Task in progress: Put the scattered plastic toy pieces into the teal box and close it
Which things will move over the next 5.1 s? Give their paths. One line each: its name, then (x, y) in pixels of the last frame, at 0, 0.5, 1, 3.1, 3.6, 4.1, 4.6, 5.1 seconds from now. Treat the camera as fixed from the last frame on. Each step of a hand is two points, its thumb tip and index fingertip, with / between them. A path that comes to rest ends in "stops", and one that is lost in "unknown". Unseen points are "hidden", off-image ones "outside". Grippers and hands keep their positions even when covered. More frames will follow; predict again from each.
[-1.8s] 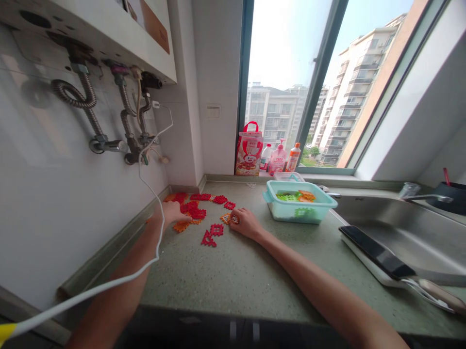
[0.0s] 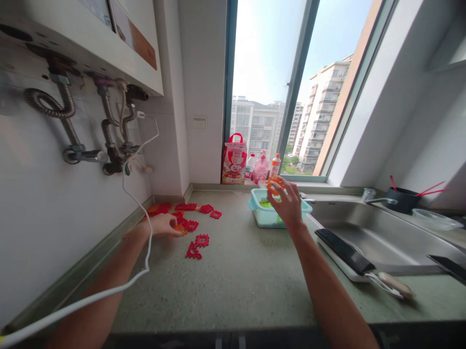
orange toy tile: (179, 230) (183, 231) (203, 236) (285, 193) hidden hidden hidden hidden
orange toy tile: hidden (133, 235) (133, 235) hidden (136, 243) (211, 284) (231, 243) (242, 217)
left hand: (179, 236)/(173, 231) (182, 238)/(185, 229) (202, 243)/(207, 237) (149, 224)/(139, 223) (137, 249)/(144, 246) (201, 292)/(211, 284) (225, 242)/(230, 231) (173, 212)/(173, 208)
right hand: (271, 191)/(269, 184) (277, 194)/(275, 197) (218, 237)/(212, 236) (281, 195)/(284, 186) (293, 194)/(291, 194) (228, 246)/(230, 249) (235, 246)/(234, 243) (243, 221)/(239, 214)

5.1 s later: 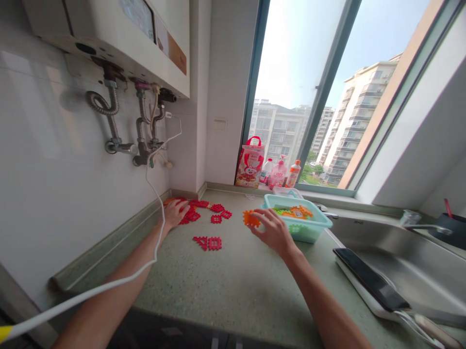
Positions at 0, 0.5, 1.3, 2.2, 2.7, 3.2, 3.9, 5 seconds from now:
orange toy tile: (251, 219) (301, 212) hidden hidden hidden hidden hidden hidden
orange cut-out toy tile: hidden hidden (190, 209) (199, 218) (211, 226) (224, 235) (223, 225) (226, 230)
left hand: (187, 206)/(186, 202) (197, 214)/(195, 206) (186, 210)/(178, 214) (209, 222)/(201, 217) (230, 260)/(239, 239) (228, 239)/(228, 224) (219, 231)/(218, 223) (231, 230)/(231, 222)
right hand: (252, 224)/(249, 216) (295, 208)/(298, 205) (240, 238)/(236, 238) (241, 241)/(236, 241) (244, 237)/(238, 227) (243, 238)/(239, 228) (239, 234)/(240, 218) (230, 237)/(232, 219)

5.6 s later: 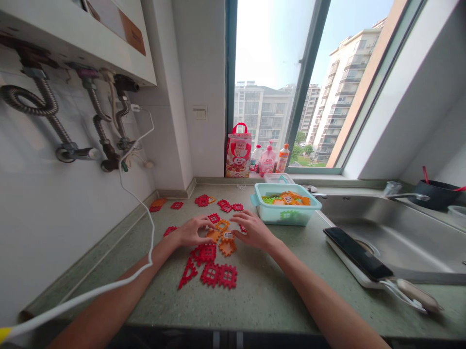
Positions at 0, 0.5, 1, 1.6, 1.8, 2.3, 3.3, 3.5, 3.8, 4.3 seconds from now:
orange square toy tile: (227, 247) (227, 247) (227, 238) (220, 233) (219, 235) (224, 227) (305, 181) hidden hidden hidden
orange cut-out toy tile: (221, 228) (219, 229) (223, 228) (219, 230) (219, 231) (222, 223) (304, 177) hidden hidden hidden
orange toy tile: (159, 203) (159, 203) (159, 203) (159, 203) hidden hidden (171, 205) (175, 204) (183, 202) (217, 231)
left hand: (213, 240)/(215, 231) (213, 240)/(218, 232) (215, 233)/(218, 233) (197, 213)/(199, 205) (172, 207)/(167, 201) (172, 203)/(167, 201) (177, 202)/(173, 200) unknown
right hand: (233, 232)/(228, 222) (230, 240)/(228, 232) (230, 249)/(232, 241) (219, 243)/(223, 235) (223, 244)/(223, 238) (226, 229)/(224, 224) (302, 186)/(306, 179) (301, 189)/(302, 186) (267, 202)/(262, 194) (221, 237)/(216, 228)

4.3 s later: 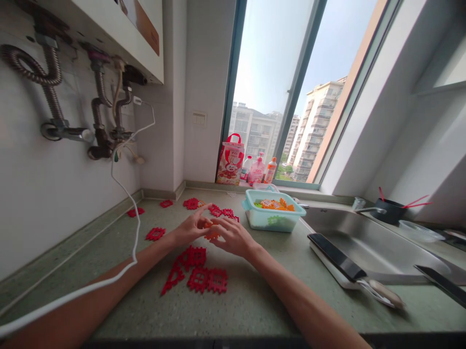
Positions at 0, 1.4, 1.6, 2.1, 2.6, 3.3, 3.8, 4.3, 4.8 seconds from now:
small orange toy piece: hidden hidden hidden (208, 227) (229, 214) hidden hidden hidden hidden
red square window tile: (217, 280) (217, 280) (217, 280) (217, 280) (217, 280) (217, 280) (226, 252) (206, 277) (223, 246)
red square window tile: (199, 280) (199, 280) (199, 280) (199, 280) (199, 280) (199, 280) (199, 280) (201, 281) (221, 247)
stack of red toy tiles: (193, 257) (193, 257) (193, 257) (193, 257) (193, 257) (193, 257) (193, 257) (193, 257) (196, 239)
red patterned toy tile: hidden (229, 212) (271, 190) (277, 204) stops
left hand: (214, 230)/(214, 206) (210, 229)/(211, 210) (205, 216)/(204, 204) (202, 233)/(211, 231) (203, 229)/(207, 225) (202, 250)/(210, 236) (202, 248)/(209, 236) (197, 243)/(201, 229) (197, 232)/(199, 227)
right hand: (211, 240)/(207, 230) (231, 217)/(227, 209) (268, 195)/(269, 187) (229, 226)/(224, 217) (230, 219)/(227, 212) (235, 228)/(234, 226) (222, 270)/(219, 254) (198, 298)/(191, 273) (217, 257)/(212, 245)

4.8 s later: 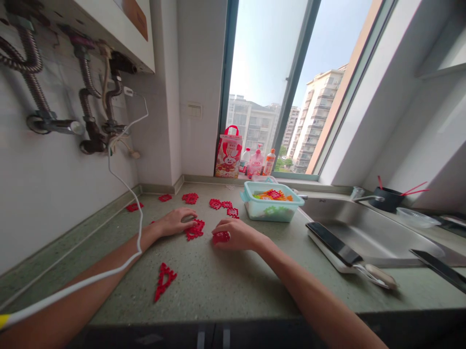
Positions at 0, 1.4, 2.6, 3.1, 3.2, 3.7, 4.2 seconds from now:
stack of red toy tiles: (194, 230) (197, 229) hidden (256, 194) hidden hidden hidden
red square toy tile: (154, 225) (154, 225) (175, 222) (178, 222) (182, 223) (206, 233) (276, 175)
left hand: (196, 223)/(198, 219) (197, 220)/(199, 222) (173, 227)/(168, 222) (179, 227)/(174, 221) (183, 230)/(180, 222) (203, 239)/(201, 225) (167, 203)/(153, 195)
right hand: (216, 246)/(212, 236) (240, 202)/(235, 202) unknown

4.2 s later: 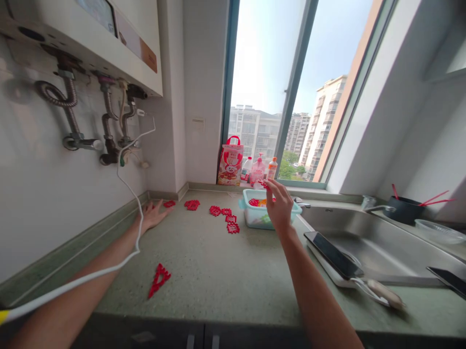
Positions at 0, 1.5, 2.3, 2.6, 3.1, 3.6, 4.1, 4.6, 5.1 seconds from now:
red toy tile: (148, 207) (199, 238) (245, 193) hidden hidden hidden hidden hidden hidden
red spiky toy tile: (191, 205) (192, 213) (196, 215) (197, 216) (196, 218) (197, 220) (202, 224) (202, 220) (202, 220)
red patterned toy tile: (215, 210) (215, 210) (215, 210) (215, 210) (215, 211) (212, 222) (216, 232) (220, 226) (222, 220)
red patterned toy tile: (226, 211) (226, 211) (226, 211) (226, 211) (225, 218) (224, 226) (223, 233) (218, 235) (227, 222)
pair of red patterned toy tiles: (232, 224) (218, 236) (247, 197) (253, 202) hidden hidden hidden hidden hidden
left hand: (171, 208)/(160, 201) (209, 221)/(211, 218) (204, 218)/(208, 214) (204, 218)/(208, 215) (204, 218)/(208, 215) (206, 225)/(209, 217) (211, 230)/(214, 223) (210, 225)/(210, 220) (209, 225)/(209, 220)
right hand: (267, 192)/(260, 184) (210, 244)/(210, 233) (242, 201)/(240, 195) (259, 194)/(259, 191) (213, 219)/(218, 203) (208, 230)/(208, 219) (227, 240)/(220, 221) (221, 233)/(216, 222) (226, 226)/(222, 216)

